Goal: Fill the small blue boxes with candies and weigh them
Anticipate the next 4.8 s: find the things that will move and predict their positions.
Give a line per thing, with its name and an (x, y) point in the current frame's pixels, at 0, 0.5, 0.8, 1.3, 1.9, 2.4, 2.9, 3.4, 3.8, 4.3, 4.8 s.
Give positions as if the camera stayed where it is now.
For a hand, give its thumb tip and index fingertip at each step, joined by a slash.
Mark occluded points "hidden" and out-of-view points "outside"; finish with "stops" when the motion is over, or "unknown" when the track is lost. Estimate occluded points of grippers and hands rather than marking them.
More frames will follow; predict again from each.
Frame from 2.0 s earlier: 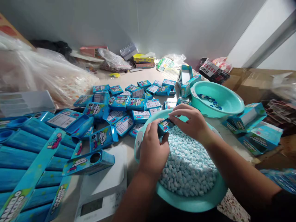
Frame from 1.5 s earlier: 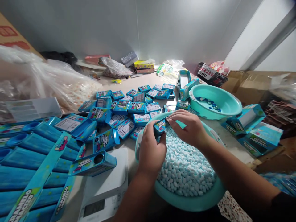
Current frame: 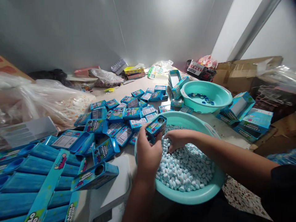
small blue candy box with round hole: (156, 128) (168, 132) (169, 134) (170, 134) (167, 132) (165, 131) (158, 132) (159, 131) stops
handful of pale blue candies: (170, 144) (176, 112) (174, 118) (176, 117) (174, 120) (173, 124) hidden hidden hidden hidden hidden
left hand: (160, 132)/(150, 123) (167, 139)/(164, 126) (169, 140)/(167, 126) (169, 140)/(168, 126) (167, 139)/(165, 126) (165, 136)/(159, 124) (163, 135)/(156, 124) stops
right hand: (167, 153)/(167, 146) (167, 111)/(170, 111) (166, 107)/(169, 109) (172, 103)/(170, 109) (177, 102)/(175, 112) (176, 107)/(170, 122) (162, 124)/(162, 133) (164, 120)/(161, 122) (168, 118)/(172, 127) (167, 121)/(166, 129) (165, 107)/(162, 108)

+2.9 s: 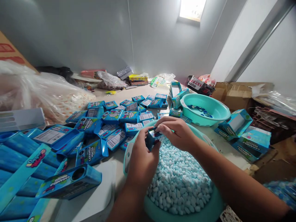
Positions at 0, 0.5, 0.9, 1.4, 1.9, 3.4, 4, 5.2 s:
small blue candy box with round hole: (154, 137) (155, 136) (156, 135) (156, 135) (157, 136) (159, 136) (155, 138) (134, 163)
left hand: (159, 141)/(153, 129) (157, 140)/(150, 128) (158, 139)/(150, 127) (158, 141)/(151, 127) (158, 141)/(151, 128) (159, 142)/(154, 130) (160, 139)/(149, 128) (139, 172)/(120, 154)
right hand: (159, 127)/(158, 138) (162, 124)/(158, 126) (166, 121)/(169, 133) (164, 124)/(162, 134) (164, 113)/(161, 115) (164, 109)/(161, 114) (208, 143)/(205, 137) (170, 144)/(167, 132)

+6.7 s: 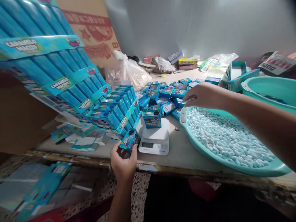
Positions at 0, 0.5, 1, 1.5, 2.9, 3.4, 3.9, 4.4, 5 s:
right hand: (184, 105)/(184, 104) (156, 112)/(153, 114) (156, 113)/(152, 112) (178, 102)/(178, 104) (193, 112)/(192, 111) (209, 118)/(205, 120) (211, 113)/(201, 109) (208, 121)/(202, 114) (207, 119)/(202, 114)

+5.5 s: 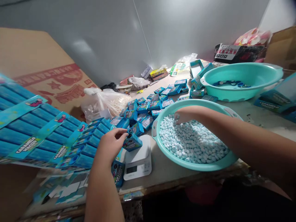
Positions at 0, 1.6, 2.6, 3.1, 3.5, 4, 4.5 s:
open blue cardboard display tray: (279, 96) (279, 96) (279, 96) (224, 104) (169, 113) (83, 127) (78, 132)
left hand: (128, 133)/(127, 132) (117, 152)/(115, 148) unknown
right hand: (177, 125)/(177, 121) (184, 126)/(180, 128) (176, 112)/(172, 113) unknown

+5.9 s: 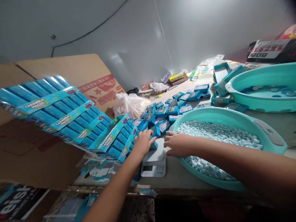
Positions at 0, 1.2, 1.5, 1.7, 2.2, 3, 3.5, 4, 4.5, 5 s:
small blue candy box with round hole: (137, 173) (137, 173) (137, 173) (137, 173) (137, 173) (137, 173) (137, 173) (137, 173) (134, 171) (145, 146)
small blue candy box with round hole: (152, 142) (115, 112) (113, 111) (118, 111) (117, 113) stops
left hand: (154, 137)/(152, 136) (121, 110)/(118, 104) (121, 111)/(111, 100) (124, 113)/(117, 109) (125, 118)/(124, 114) (120, 125)/(120, 120) (119, 125)/(122, 120) (83, 136)/(84, 130) (138, 170)/(132, 169) (148, 149)/(144, 150)

